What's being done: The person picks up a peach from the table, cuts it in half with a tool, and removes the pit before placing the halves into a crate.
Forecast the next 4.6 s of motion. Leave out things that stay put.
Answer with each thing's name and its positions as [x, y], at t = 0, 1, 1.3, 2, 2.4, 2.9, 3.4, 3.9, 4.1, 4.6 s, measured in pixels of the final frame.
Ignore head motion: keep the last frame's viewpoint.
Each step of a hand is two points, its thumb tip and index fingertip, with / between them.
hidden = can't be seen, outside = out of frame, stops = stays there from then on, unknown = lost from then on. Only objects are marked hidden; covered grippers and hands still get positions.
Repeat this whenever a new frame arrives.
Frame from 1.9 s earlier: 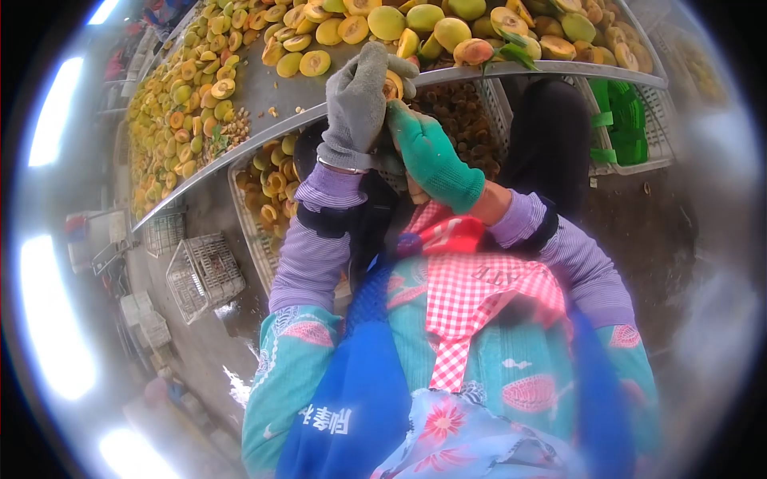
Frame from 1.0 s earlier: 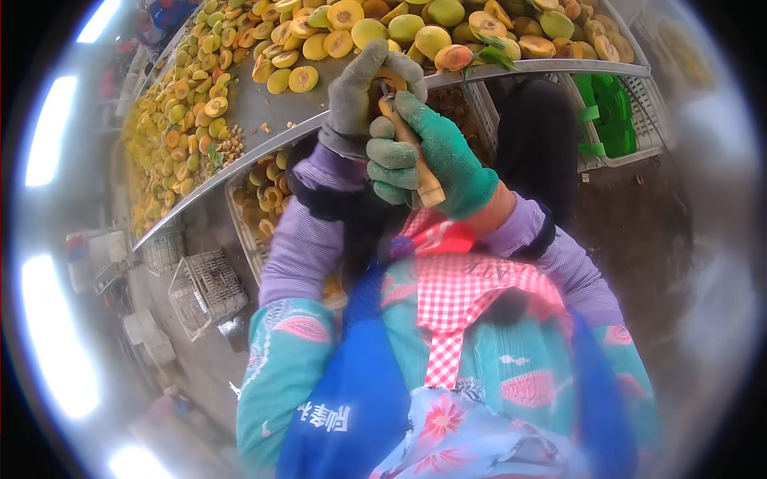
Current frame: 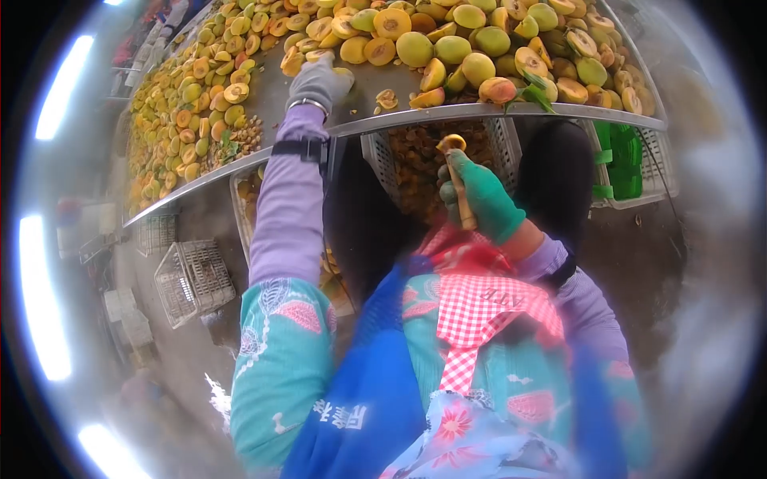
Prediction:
wooden-handled pitting tool: [459, 186] [441, 166] [447, 187] [461, 197] [460, 167] [458, 182] [465, 182] [465, 184] [453, 194] [454, 174]
peach half: [340, 79] [423, 130] [441, 130] [440, 127] [443, 123] [441, 126] [459, 113] [447, 119] [338, 149] hidden
left hand: [344, 75]/[325, 66] [433, 114]/[431, 105] [435, 102]/[442, 103] [439, 97]/[459, 105] [443, 96]/[465, 106] [449, 88]/[468, 110] [486, 75]/[491, 112] [447, 76]/[474, 108] [332, 121]/[358, 125] [323, 72]/[308, 66]
right hand: [456, 151]/[444, 175] [437, 142]/[424, 162] [446, 155]/[432, 175] [458, 140]/[439, 178] [460, 140]/[439, 150] [453, 146]/[435, 162] [472, 127]/[447, 164] [459, 136]/[449, 173] [453, 149]/[447, 193] [449, 139]/[439, 166]

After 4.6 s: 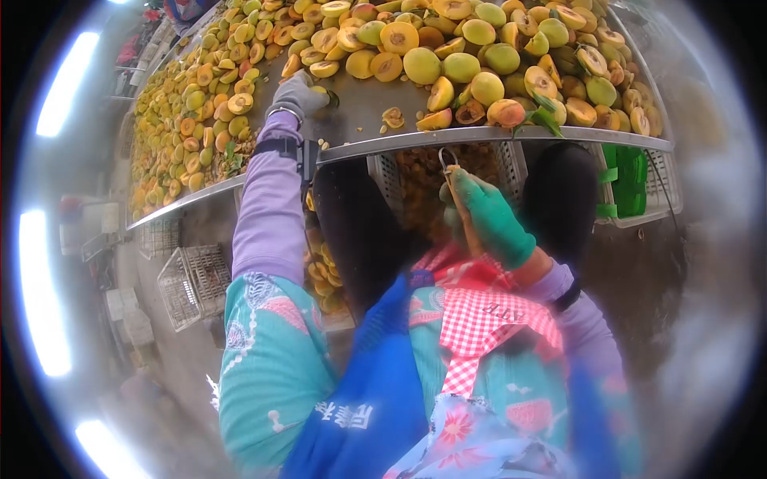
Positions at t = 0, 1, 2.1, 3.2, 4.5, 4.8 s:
wooden-handled pitting tool: [460, 204] [418, 164] [467, 220] [496, 212] hidden [420, 213]
white crate of peach halves: [314, 257] [314, 257] [314, 257] [314, 257] [279, 248] [296, 245]
peach half: [316, 93] [414, 149] [449, 156] hidden hidden hidden
left hand: [328, 87]/[313, 80] [413, 112]/[433, 121] [466, 122]/[473, 154] [291, 192]/[299, 197] [301, 318]/[302, 314] [303, 313]/[305, 314]
right hand: [457, 169]/[445, 195] [419, 162]/[412, 184] [456, 170]/[444, 208] [493, 174]/[487, 195] [414, 169]/[410, 187] [408, 179]/[405, 203]

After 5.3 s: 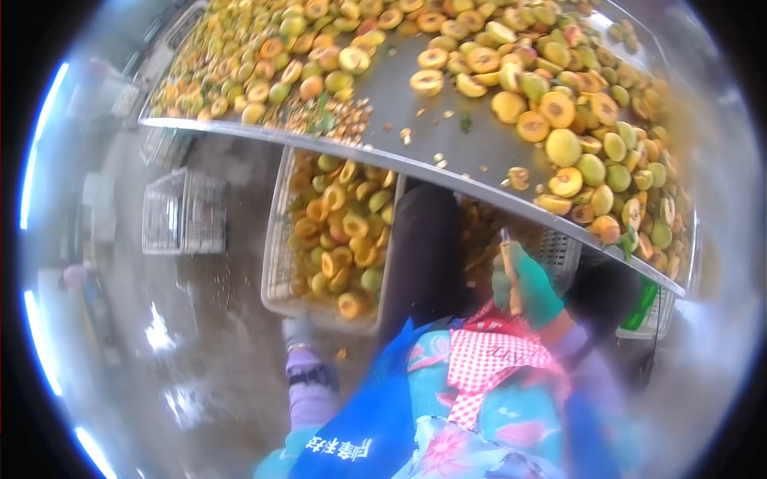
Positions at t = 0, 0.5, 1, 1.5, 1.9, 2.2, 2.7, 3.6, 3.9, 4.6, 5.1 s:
wooden-handled pitting tool: [512, 273] [558, 265] [564, 216] [549, 241] [548, 252] [545, 310] [571, 312] [580, 330] [578, 345] [583, 269] [571, 247]
white crate of peach halves: [336, 234] [387, 266] stops
peach half: [427, 81] [441, 62] [545, 209] [538, 224] [559, 245] [554, 252] [568, 262] [594, 280] [524, 250] hidden hidden
peach half: [508, 107] [508, 107] [508, 107] [508, 107] [508, 107] [508, 107] [508, 107] [508, 107] [508, 107] [514, 127] [555, 228]
left hand: [301, 305]/[298, 310] [457, 87]/[442, 74] [557, 204]/[560, 181] [531, 185]/[555, 198] [571, 219]/[573, 221] [568, 219]/[571, 237] [604, 242]/[589, 258] [625, 261]/[607, 283] [516, 218]/[535, 226] [530, 137]/[531, 117] [581, 242]/[584, 217]
right hand: [513, 244]/[499, 265] [560, 249]/[547, 258] [563, 218]/[553, 218] [557, 251]/[544, 251] [550, 259]/[530, 264] [560, 271]/[536, 294] [588, 272]/[569, 300] [599, 290]/[586, 320] [602, 306]/[584, 342] [595, 253]/[571, 256] [574, 261]/[562, 258]

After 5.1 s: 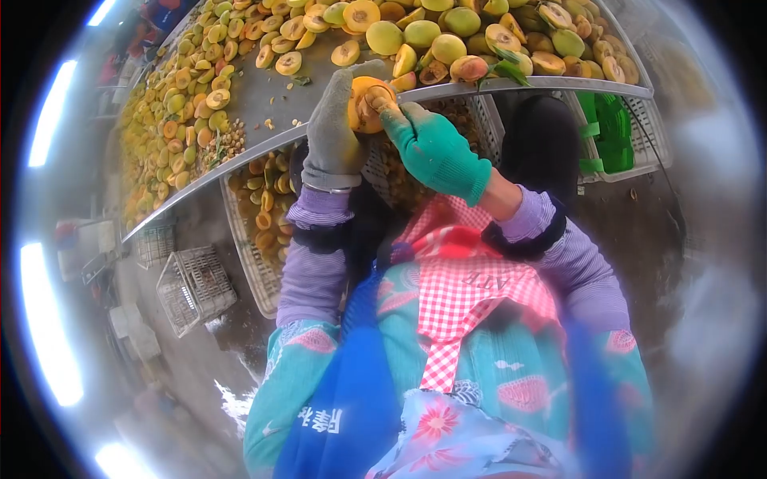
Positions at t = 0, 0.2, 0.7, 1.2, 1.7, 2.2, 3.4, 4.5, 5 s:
wooden-handled pitting tool: [383, 105] [383, 111] [396, 142] [420, 168] [397, 176] [419, 175] [364, 123] [419, 170] [431, 183]
peach half: [369, 103] [375, 107] [386, 114] [410, 109] [401, 109] [276, 195] hidden hidden hidden
peach half: [289, 62] [289, 62] [289, 62] [289, 62] [289, 62] [289, 62] [352, 104] [409, 113] hidden
left hand: [380, 94]/[370, 72] [380, 94]/[372, 77] [372, 82]/[388, 83] [407, 72]/[419, 86] [383, 70]/[412, 81] [259, 162]/[268, 169] [358, 90]/[361, 83] [404, 66]/[433, 110] [274, 168]/[279, 172]
right hand: [386, 114]/[397, 122] [387, 118]/[391, 129] [393, 126]/[387, 164] [409, 121]/[399, 156] [394, 127]/[388, 167] [404, 147]/[401, 175] [358, 120]/[363, 139] [409, 117]/[402, 148] [415, 145]/[409, 171]

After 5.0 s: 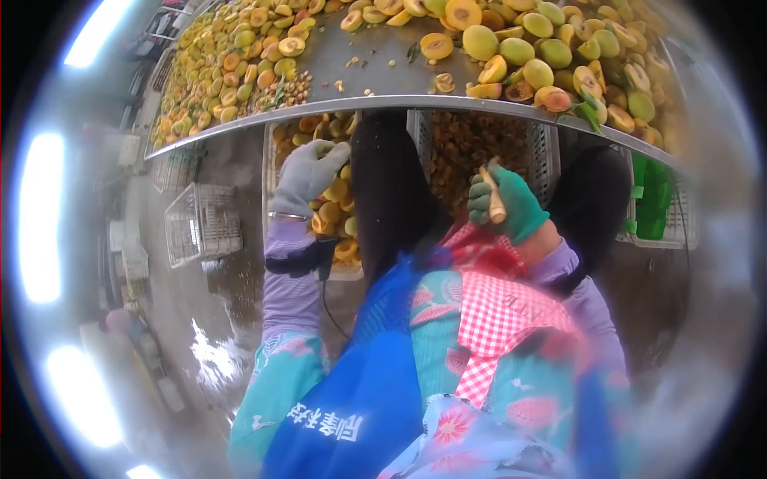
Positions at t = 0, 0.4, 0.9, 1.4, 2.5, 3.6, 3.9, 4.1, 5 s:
wooden-handled pitting tool: [493, 194] [505, 132] [471, 118] [478, 138] [516, 175] [526, 136] [525, 111] [488, 92] [495, 123]
peach half: [436, 47] [451, 44] [460, 100] [480, 111] [504, 116] hidden hidden hidden hidden
yellow-green peach half: [481, 42] [481, 42] [481, 42] [481, 42] [481, 42] [481, 53] [457, 36] [468, 72] [481, 110]
left hand: [343, 128]/[344, 135] [459, 55]/[454, 38] [471, 95]/[471, 80] [479, 81]/[493, 98] [535, 83]/[532, 121] [473, 67]/[475, 33] [460, 45]/[470, 26] [468, 68]/[473, 52] [480, 76]/[494, 75]
right hand: [488, 153]/[476, 175] [500, 98]/[487, 121] [470, 117]/[468, 127] [473, 127]/[459, 134] [523, 124]/[509, 154] [537, 102]/[516, 120] [526, 86]/[515, 102] [488, 96]/[486, 105] [498, 121]/[481, 136]

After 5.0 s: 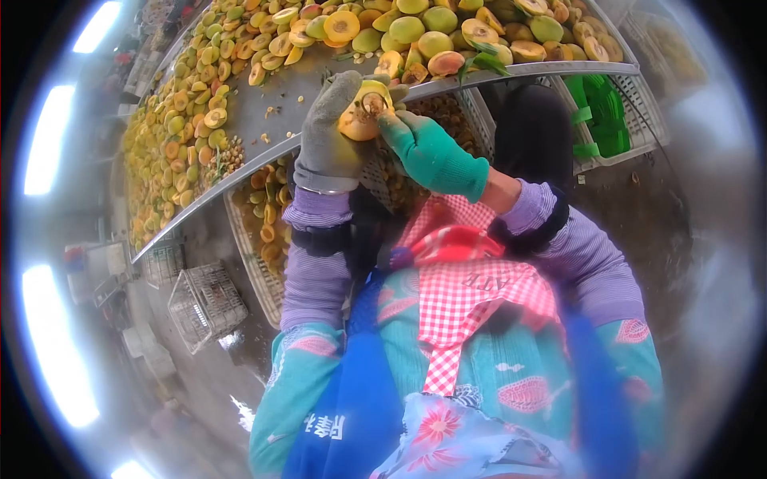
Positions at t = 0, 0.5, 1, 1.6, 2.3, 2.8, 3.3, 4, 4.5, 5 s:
wooden-handled pitting tool: [382, 116] [400, 139] [372, 120] [390, 127] [413, 160] [408, 165] [378, 192] [378, 175] [399, 162] [427, 158]
yellow-green peach half: [366, 111] [364, 91] [357, 117] [379, 112] [402, 109] [398, 112] [317, 151] [252, 214] hidden hidden
left hand: [346, 83]/[363, 74] [328, 84]/[347, 59] [324, 91]/[370, 75] [355, 90]/[372, 83] [398, 70]/[415, 85] [406, 73]/[420, 91] [309, 101]/[351, 103] [242, 194]/[257, 187] [290, 161]/[288, 159] [291, 140]/[288, 137]
right hand: [379, 114]/[380, 134] [386, 99]/[375, 140] [373, 122]/[382, 141] [392, 114]/[384, 136] [402, 112]/[389, 147] [392, 114]/[385, 145] [356, 144]/[352, 183] [361, 153]/[375, 180] [386, 138]/[397, 158] [415, 117]/[418, 144]

